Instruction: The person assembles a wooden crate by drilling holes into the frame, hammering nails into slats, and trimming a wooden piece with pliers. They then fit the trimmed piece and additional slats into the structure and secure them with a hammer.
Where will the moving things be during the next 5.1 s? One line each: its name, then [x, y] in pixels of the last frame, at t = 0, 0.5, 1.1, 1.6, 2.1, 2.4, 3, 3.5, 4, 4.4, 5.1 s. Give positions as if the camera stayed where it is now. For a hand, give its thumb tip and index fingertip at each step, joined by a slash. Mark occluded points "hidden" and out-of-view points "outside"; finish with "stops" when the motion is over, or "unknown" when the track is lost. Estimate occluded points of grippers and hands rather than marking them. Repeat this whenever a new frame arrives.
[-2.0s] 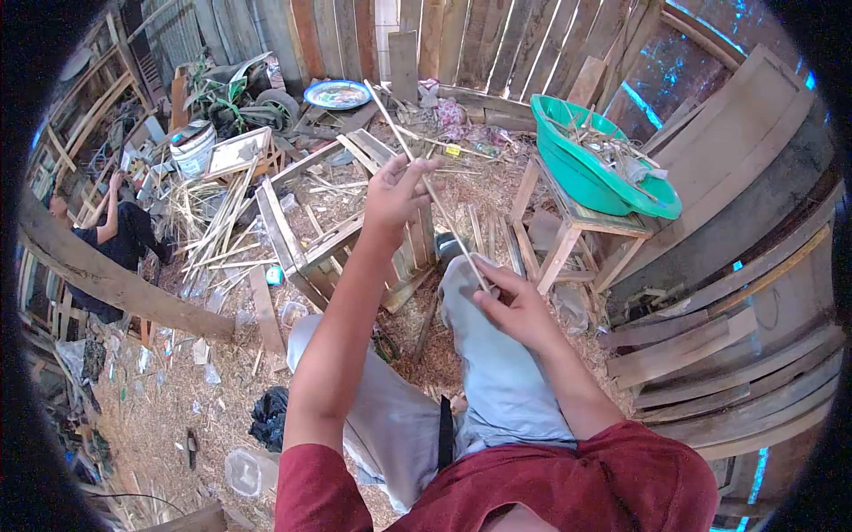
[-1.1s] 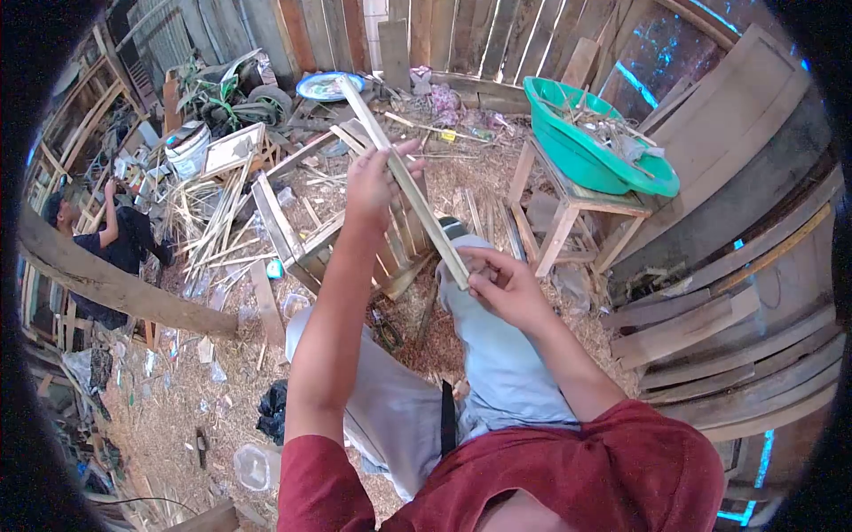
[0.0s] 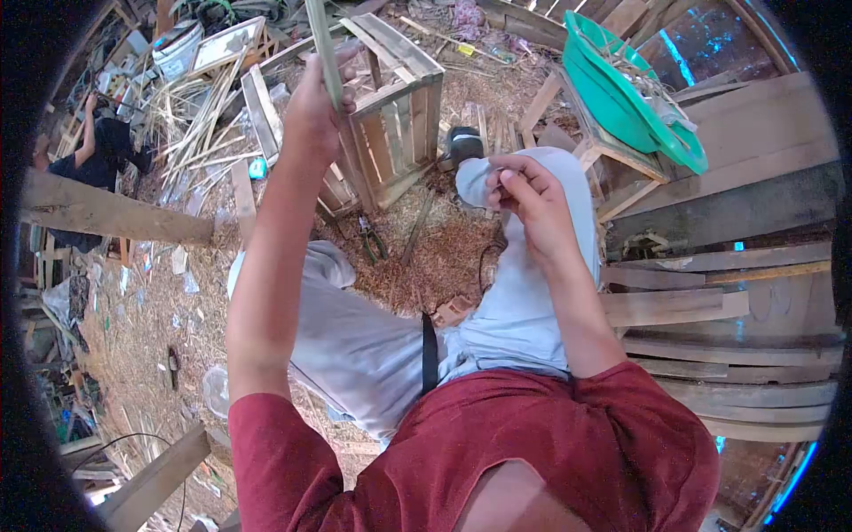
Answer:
thin pale wooden slat: [338, 106] [259, 159] [260, 176] [271, 161] [257, 110] [280, 87] [272, 89] [275, 87] [272, 93] [272, 96] [294, 119]
green and yellow pliers: [370, 238] [370, 238] [370, 238] [373, 225] [385, 131] [426, 76] [388, 67] [368, 79] [370, 88] [375, 93] [377, 104]
left hand: [318, 56]/[351, 52] [252, 138]/[266, 146] [250, 171]/[274, 173] [263, 155]/[283, 163] [254, 109]/[270, 118] [273, 88]/[283, 102] [269, 86]/[269, 96] [268, 84]/[267, 92] [266, 94]/[262, 96] [279, 98]/[266, 93] [299, 118]/[294, 136]
right hand: [503, 173]/[493, 162] [376, 213]/[376, 219] [370, 253]/[374, 244] [365, 234]/[366, 232] [401, 144]/[394, 149] [441, 96]/[414, 85] [411, 72]/[376, 64] [396, 80]/[363, 76] [393, 85]/[368, 85] [389, 76]/[359, 97] [360, 115]/[389, 124]

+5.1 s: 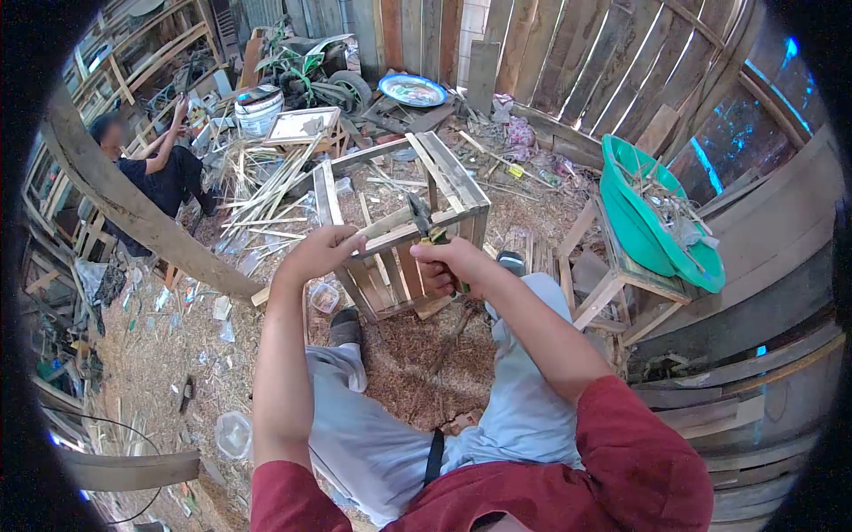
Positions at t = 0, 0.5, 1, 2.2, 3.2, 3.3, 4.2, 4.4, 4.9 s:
thin pale wooden slat: [359, 237] [367, 246] [355, 224] [399, 244] [420, 169] [419, 167] [429, 172] stops
green and yellow pliers: [429, 231] [437, 229] [439, 307] [416, 380] stops
left hand: [363, 239]/[357, 250] [378, 236]/[367, 245] [373, 220]/[364, 232] [394, 227]/[383, 212] [402, 232]/[397, 227] [402, 237]/[396, 229] [432, 225]/[423, 199] [446, 219]/[429, 183] [455, 222]/[434, 168]
right hand: [413, 249]/[435, 261] [435, 250]/[449, 242] [458, 321]/[450, 304] [464, 259]/[468, 269] [438, 197]/[434, 206] [439, 200]/[435, 211] [480, 175]/[482, 180] [471, 163]/[474, 167] [460, 154]/[465, 158]

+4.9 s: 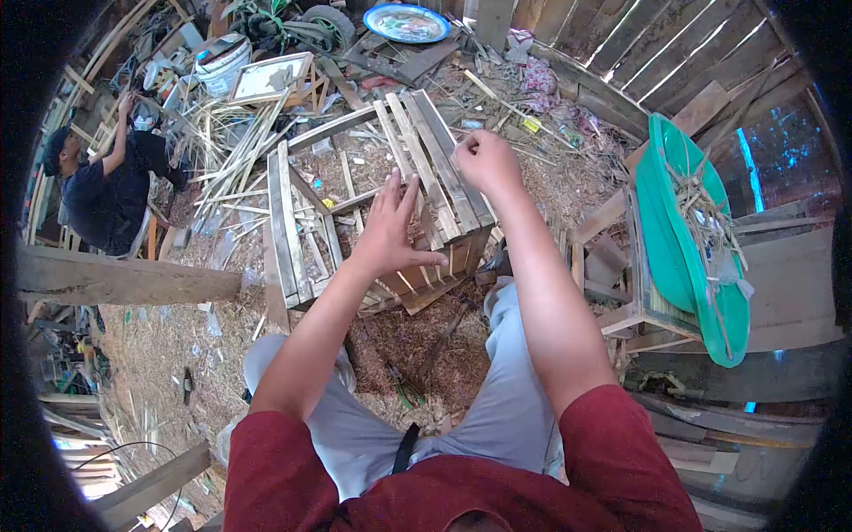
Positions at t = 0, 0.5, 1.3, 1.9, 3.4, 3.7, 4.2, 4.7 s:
thin pale wooden slat: [406, 170] [405, 164] [405, 162] [406, 164] [408, 166] [408, 166] [408, 167] [367, 186]
left hand: [443, 260]/[415, 177] [439, 245]/[418, 177] [438, 245]/[417, 176] [438, 244]/[416, 176] [440, 247]/[417, 177] [444, 244]/[415, 178] [419, 193]/[413, 181] [374, 205]/[355, 192]
right hand: [457, 149]/[465, 151] [444, 148]/[454, 149] [436, 154]/[450, 155] [436, 156]/[449, 156] [435, 159]/[448, 158] [435, 161]/[447, 160] [436, 160]/[449, 160] [401, 159]/[411, 156]

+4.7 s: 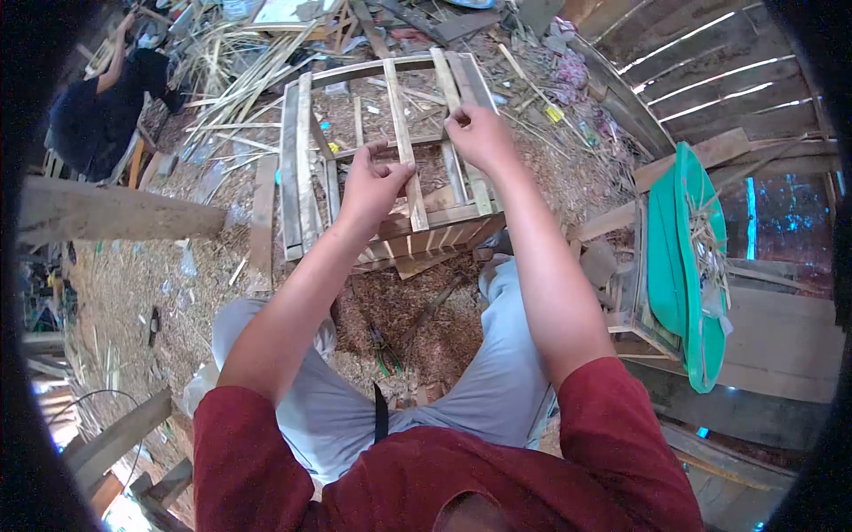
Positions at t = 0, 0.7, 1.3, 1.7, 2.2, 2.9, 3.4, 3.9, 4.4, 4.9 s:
thin pale wooden slat: [403, 141] [331, 163] [326, 163] [315, 167] stops
left hand: [412, 164]/[389, 144] [321, 186]/[319, 171] [305, 263]/[287, 187] [320, 267]/[296, 183] [325, 265]/[306, 187] [327, 266]/[308, 189] [326, 268]/[309, 189] [332, 263]/[315, 191] [323, 268]/[314, 192] [324, 268]/[310, 192]
right hand: [448, 121]/[456, 120] [331, 162]/[338, 153] [326, 173]/[332, 154] [322, 172]/[327, 152] [322, 172]/[323, 149] [324, 174]/[325, 150] [324, 176]/[326, 153] [322, 175]/[325, 148] [320, 175]/[323, 148] [318, 177]/[315, 148]

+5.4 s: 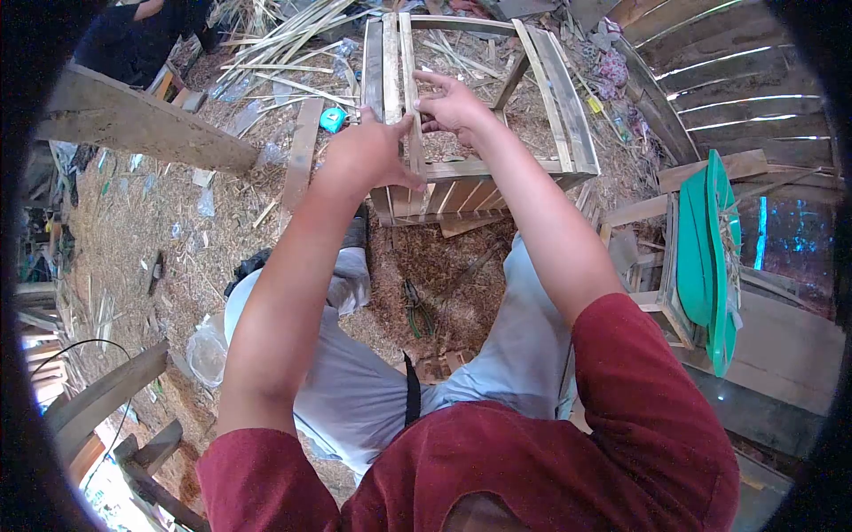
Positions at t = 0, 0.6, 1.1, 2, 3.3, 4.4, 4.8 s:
thin pale wooden slat: [409, 93] [409, 94] [410, 96] [409, 97] [422, 92] stops
left hand: [414, 191]/[407, 116] [416, 191]/[405, 118] [408, 187]/[409, 135] [414, 190]/[409, 129] [417, 186]/[421, 123] stops
right hand: [414, 103]/[413, 76] [413, 107]/[414, 78] [415, 104]/[416, 79] [431, 121]/[433, 108] [487, 182]/[486, 154] stops

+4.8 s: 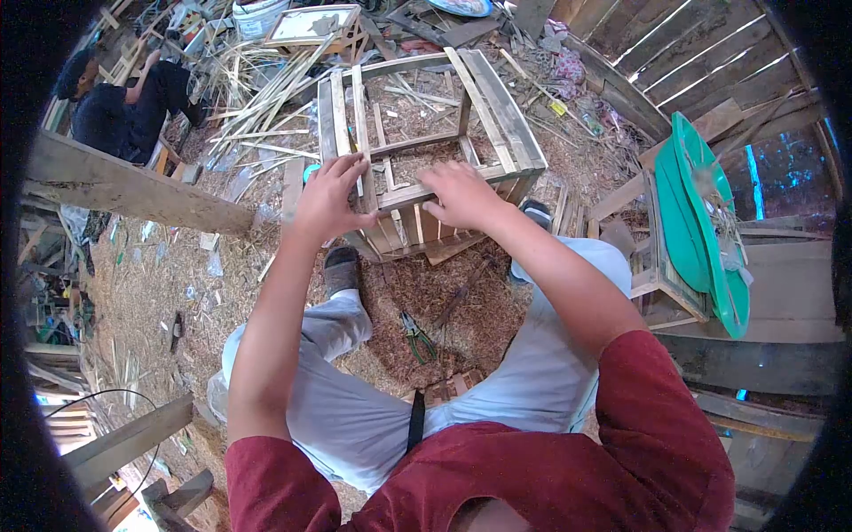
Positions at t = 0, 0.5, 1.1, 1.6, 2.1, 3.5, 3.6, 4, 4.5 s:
right hand: [432, 205]/[423, 175] [407, 180]/[407, 167] [377, 174]/[383, 169] [372, 187]/[379, 173] [371, 191]/[377, 169] stops

